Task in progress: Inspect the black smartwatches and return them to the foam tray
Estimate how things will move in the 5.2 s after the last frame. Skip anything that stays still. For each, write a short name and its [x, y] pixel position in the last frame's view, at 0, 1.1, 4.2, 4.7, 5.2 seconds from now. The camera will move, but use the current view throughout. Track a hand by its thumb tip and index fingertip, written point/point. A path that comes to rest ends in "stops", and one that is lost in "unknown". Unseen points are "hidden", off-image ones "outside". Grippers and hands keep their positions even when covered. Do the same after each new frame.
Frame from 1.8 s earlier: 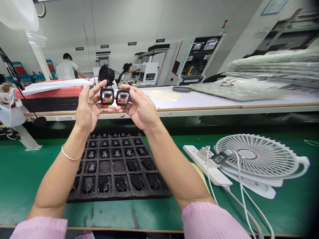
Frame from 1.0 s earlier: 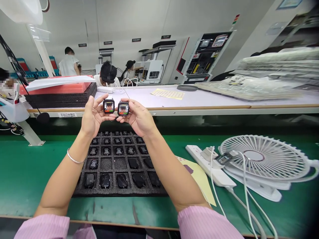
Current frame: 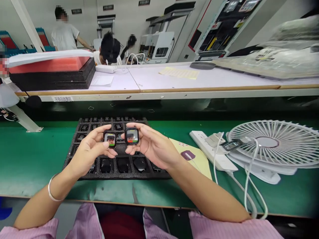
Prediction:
black smartwatch: [110, 139] [114, 146] hidden hidden hidden
black smartwatch: [132, 136] [124, 148] stops
left hand: [113, 142]/[111, 127] [120, 153]/[114, 139] unknown
right hand: [136, 129]/[126, 127] [125, 156]/[121, 142] [125, 140]/[121, 140] stops

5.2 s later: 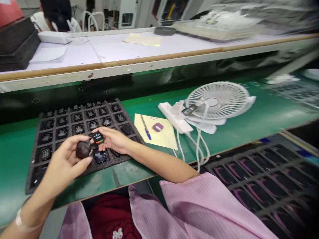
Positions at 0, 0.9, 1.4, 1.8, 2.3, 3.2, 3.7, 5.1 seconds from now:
black smartwatch: hidden [82, 140] [84, 140] [82, 143] [61, 144] hidden hidden hidden
black smartwatch: [97, 138] [93, 135] [94, 137] [97, 139] [90, 140] hidden hidden hidden
black smartwatch: hidden hidden hidden hidden hidden [112, 138] [99, 136] [75, 137]
black smartwatch: [127, 129] [127, 129] [127, 129] [127, 129] [127, 129] [127, 129] [118, 128] [86, 135]
right hand: [96, 130]/[93, 132] [94, 145]/[90, 131] [95, 145]/[90, 133] [93, 139]/[92, 134] [90, 149]/[82, 135] [122, 123]/[128, 125] [114, 131]/[115, 130] [88, 136]/[83, 129]

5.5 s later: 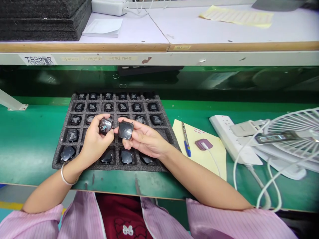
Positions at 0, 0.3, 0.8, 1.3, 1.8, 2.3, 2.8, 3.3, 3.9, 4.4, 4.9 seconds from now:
black smartwatch: [105, 125] [107, 126] [108, 128] [108, 128] [108, 128] [107, 128] [107, 129] [108, 129] [107, 124] [112, 128] [113, 127]
left hand: [112, 131]/[109, 117] [114, 131]/[111, 118] [113, 133]/[112, 119] [113, 133]/[112, 117] [114, 134]/[112, 118] [113, 134]/[112, 118] [113, 134]/[112, 119] [113, 135]/[113, 119] [117, 125]/[109, 113] [115, 123]/[112, 118] [115, 131]/[112, 121]
right hand: [132, 134]/[119, 120] [131, 133]/[118, 119] [131, 135]/[119, 121] [132, 135]/[121, 121] [133, 137]/[120, 122] [134, 137]/[120, 123] [134, 138]/[120, 123] [135, 139]/[120, 124] [130, 122]/[120, 118] [128, 123]/[122, 118] [125, 131]/[124, 119]

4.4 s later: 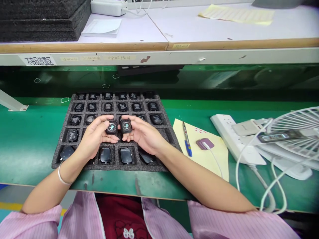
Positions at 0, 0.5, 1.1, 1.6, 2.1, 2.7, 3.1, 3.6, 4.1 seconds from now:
left hand: [114, 122]/[111, 117] [115, 131]/[112, 120] [118, 132]/[112, 122] [117, 126]/[113, 121] [115, 131]/[114, 121] [113, 131]/[114, 122] [114, 132]/[113, 121] [116, 135]/[113, 114] [119, 134]/[114, 116]
right hand: [127, 122]/[122, 118] [125, 131]/[124, 118] [125, 133]/[123, 120] [124, 129]/[124, 121] [125, 128]/[125, 121] [126, 131]/[124, 121] [129, 135]/[124, 120] [129, 133]/[126, 117] [127, 130]/[125, 118]

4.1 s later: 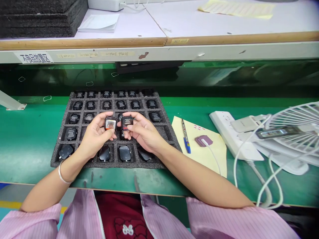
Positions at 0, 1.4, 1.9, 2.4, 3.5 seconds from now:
black smartwatch: [110, 124] [110, 126] [112, 125] [112, 126] [130, 148]
left hand: [118, 132]/[112, 114] [113, 126]/[110, 117] [116, 127]/[113, 117] [116, 128]/[113, 118] [138, 164]/[142, 134]

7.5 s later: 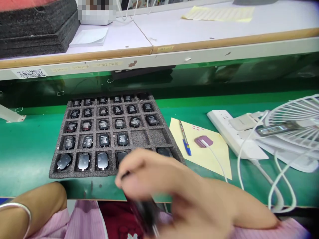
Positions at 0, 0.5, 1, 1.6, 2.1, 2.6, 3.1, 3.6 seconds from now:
black smartwatch: hidden [120, 112] [119, 115] [110, 124] [114, 125] [114, 127] [112, 126] [111, 126]
black smartwatch: [144, 209] [175, 230] [144, 161] [130, 128] [137, 125] [135, 127] [132, 129] [131, 130]
right hand: [129, 208]/[106, 162] [149, 196]/[143, 215] unknown

